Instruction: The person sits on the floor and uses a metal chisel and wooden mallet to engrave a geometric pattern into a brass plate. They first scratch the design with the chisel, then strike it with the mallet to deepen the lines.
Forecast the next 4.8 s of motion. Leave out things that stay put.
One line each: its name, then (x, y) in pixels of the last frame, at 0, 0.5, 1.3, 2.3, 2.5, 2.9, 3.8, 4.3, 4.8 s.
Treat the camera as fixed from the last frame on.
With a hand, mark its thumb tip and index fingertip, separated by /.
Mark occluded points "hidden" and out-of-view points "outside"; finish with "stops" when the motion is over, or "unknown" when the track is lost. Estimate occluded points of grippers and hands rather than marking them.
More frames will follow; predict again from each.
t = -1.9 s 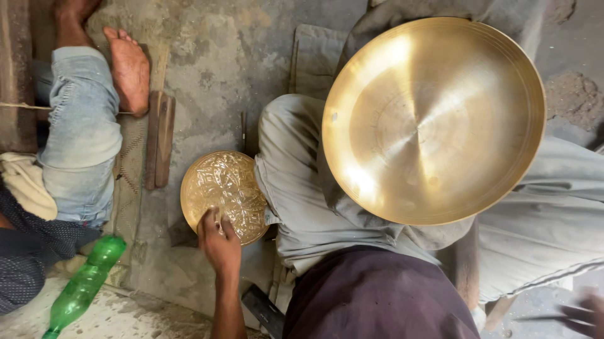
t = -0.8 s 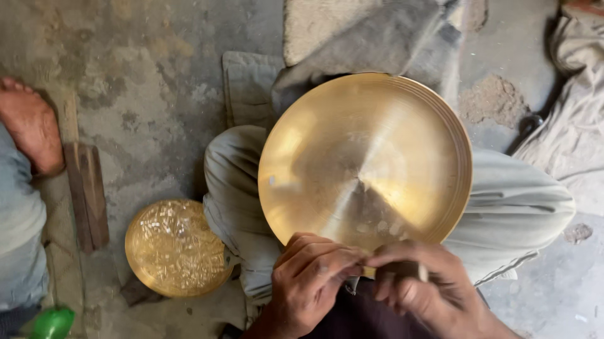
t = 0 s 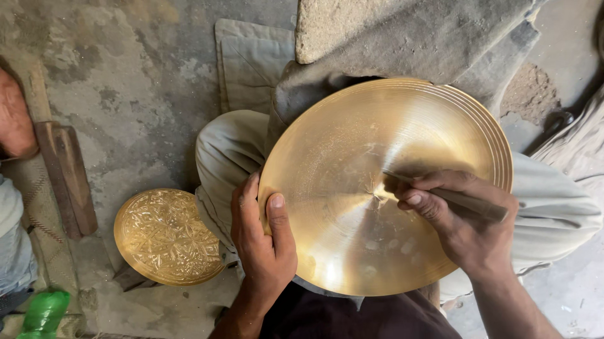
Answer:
metal engraving chisel: (448, 196) (431, 195) (434, 194) (433, 207) (433, 207) (429, 217) (428, 231) (521, 250) (428, 229)
left hand: (279, 199)/(260, 174) (278, 200)/(259, 175) (277, 198)/(259, 173) (277, 197)/(263, 173) (277, 198)/(262, 172) (277, 197)/(260, 172) (278, 198)/(261, 173) (264, 190)/(252, 159) (273, 223)/(255, 189)
right hand: (412, 197)/(415, 183) (406, 192)/(409, 176) (409, 186)/(415, 177) (409, 194)/(409, 191) (408, 196)/(409, 192) (404, 213)/(408, 201) (405, 229)/(405, 221) (490, 241)/(485, 228) (407, 228)/(407, 213)

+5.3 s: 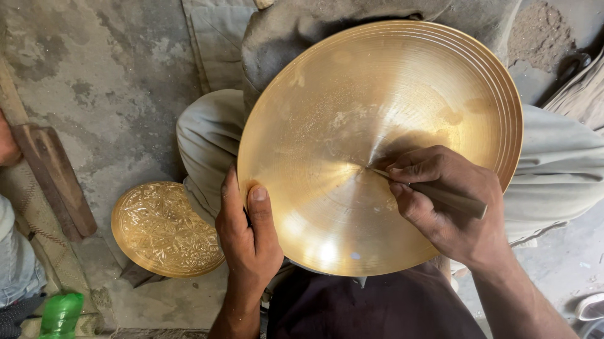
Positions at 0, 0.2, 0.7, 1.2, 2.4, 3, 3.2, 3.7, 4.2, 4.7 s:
metal engraving chisel: (430, 190) (431, 193) (427, 198) (445, 165) (468, 203) (453, 198) (447, 204) (441, 210) (427, 222) (552, 229)
left hand: (259, 190)/(246, 156) (259, 191)/(243, 157) (259, 191)/(244, 158) (261, 191)/(243, 159) (262, 201)/(246, 172) (265, 205)/(248, 172) (264, 205)/(247, 173) (263, 204)/(248, 173) (264, 204)/(249, 173) (254, 145)/(237, 117)
right hand: (397, 190)/(402, 177) (398, 191)/(402, 181) (397, 196)/(403, 190) (411, 165)/(405, 157) (441, 188)/(441, 173) (430, 186)/(433, 178) (429, 190)/(430, 183) (416, 197)/(422, 192) (401, 210)/(405, 204) (521, 216)/(526, 214)

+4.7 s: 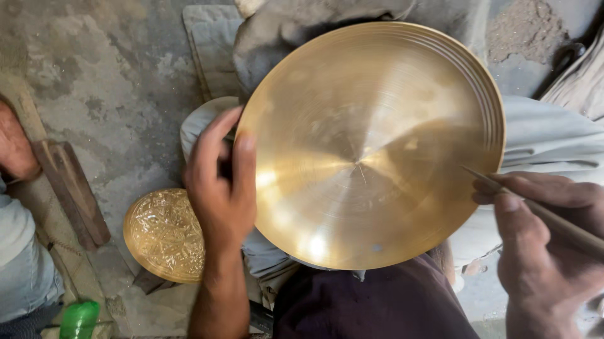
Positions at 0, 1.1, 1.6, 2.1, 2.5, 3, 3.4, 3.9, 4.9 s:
metal engraving chisel: (536, 209) (443, 190) (435, 200) (424, 210) (463, 208) (479, 214) (444, 188) (439, 194) (454, 202)
left hand: (248, 144)/(232, 119) (257, 191)/(245, 163) (257, 192)/(245, 163) (256, 190)/(247, 165) (238, 162)/(234, 131) (276, 244)/(231, 215) (245, 186)/(253, 177) (242, 187)/(253, 173) (247, 200)/(230, 171)
right hand: (506, 199)/(511, 197) (425, 179)/(427, 171) (417, 190)/(419, 185) (402, 202)/(404, 196) (445, 196)/(443, 194) (460, 203)/(459, 196) (424, 180)/(427, 170) (418, 185)/(423, 180) (435, 191)/(434, 189)

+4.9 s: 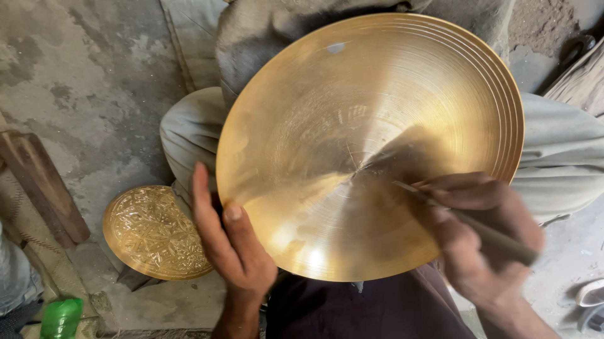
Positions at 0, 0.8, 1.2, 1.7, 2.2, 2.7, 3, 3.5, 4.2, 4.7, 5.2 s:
metal engraving chisel: (464, 220) (450, 207) (438, 216) (423, 229) (477, 223) (508, 253) (439, 239) (435, 230) (423, 200) (420, 204) (416, 222)
left hand: (233, 215)/(214, 179) (243, 201)/(233, 166) (241, 201)/(237, 169) (242, 201)/(242, 173) (247, 215)/(209, 180) (279, 246)/(207, 225) (243, 208)/(212, 170) (243, 201)/(226, 164) stops
right hand: (443, 207)/(441, 204) (433, 198)/(432, 188) (417, 204)/(423, 198) (400, 217)/(408, 211) (460, 212)/(458, 211) (483, 236)/(488, 225) (415, 227)/(425, 218) (410, 223)/(418, 210) (395, 198)/(399, 185) (386, 200)/(397, 189) (387, 213)/(392, 209)

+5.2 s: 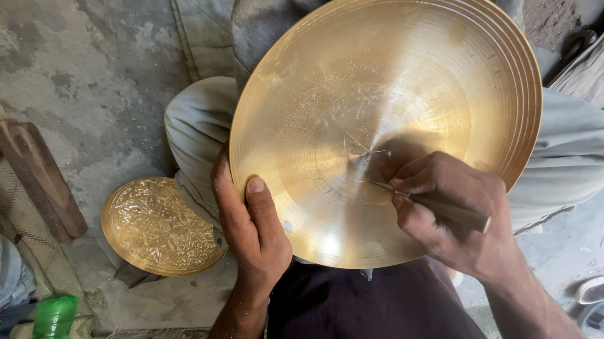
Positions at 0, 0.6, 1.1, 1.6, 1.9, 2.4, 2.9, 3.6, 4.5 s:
metal engraving chisel: (431, 203) (427, 219) (423, 232) (530, 233) (508, 220) (430, 188) (425, 202) (418, 222) (417, 234)
left hand: (255, 183)/(236, 142) (255, 181)/(237, 140) (256, 183)/(236, 143) (241, 177)/(222, 138) (271, 241)/(237, 203) (255, 190)/(262, 172) (254, 189)/(260, 169) (254, 191)/(257, 164) (251, 177)/(256, 159)
right hand: (402, 195)/(406, 191) (402, 211)/(407, 209) (398, 230)/(396, 226) (498, 221)/(501, 203) (478, 207)/(476, 189) (411, 181)/(411, 171) (403, 192)/(404, 184) (395, 210)/(397, 204) (397, 229)/(395, 222)

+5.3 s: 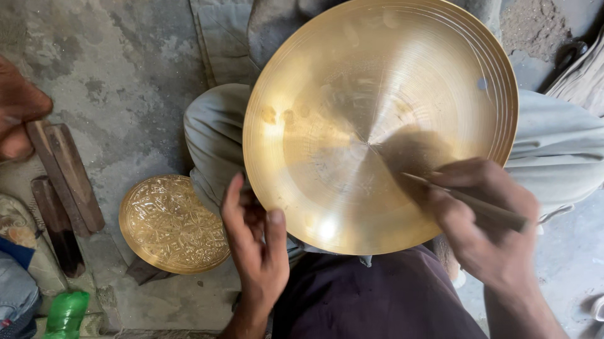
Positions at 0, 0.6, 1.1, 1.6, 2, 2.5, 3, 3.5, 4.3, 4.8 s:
metal engraving chisel: (465, 199) (422, 172) (418, 185) (415, 193) (414, 205) (409, 212) (513, 209) (419, 176) (411, 195) (400, 214)
left hand: (277, 211)/(245, 178) (270, 178)/(270, 159) (269, 179)/(270, 159) (269, 179)/(269, 158) (270, 179)/(270, 159) (266, 173)/(259, 144) (276, 189)/(257, 161) (276, 185)/(265, 159) (274, 185)/(275, 167) (274, 184)/(275, 163)
right hand: (445, 191)/(439, 181) (400, 166)/(401, 157) (399, 178)/(398, 171) (396, 189)/(397, 184) (392, 201)/(395, 197) (393, 212)/(393, 208) (484, 197)/(483, 189) (400, 172)/(399, 163) (390, 188)/(392, 182) (379, 208)/(382, 203)

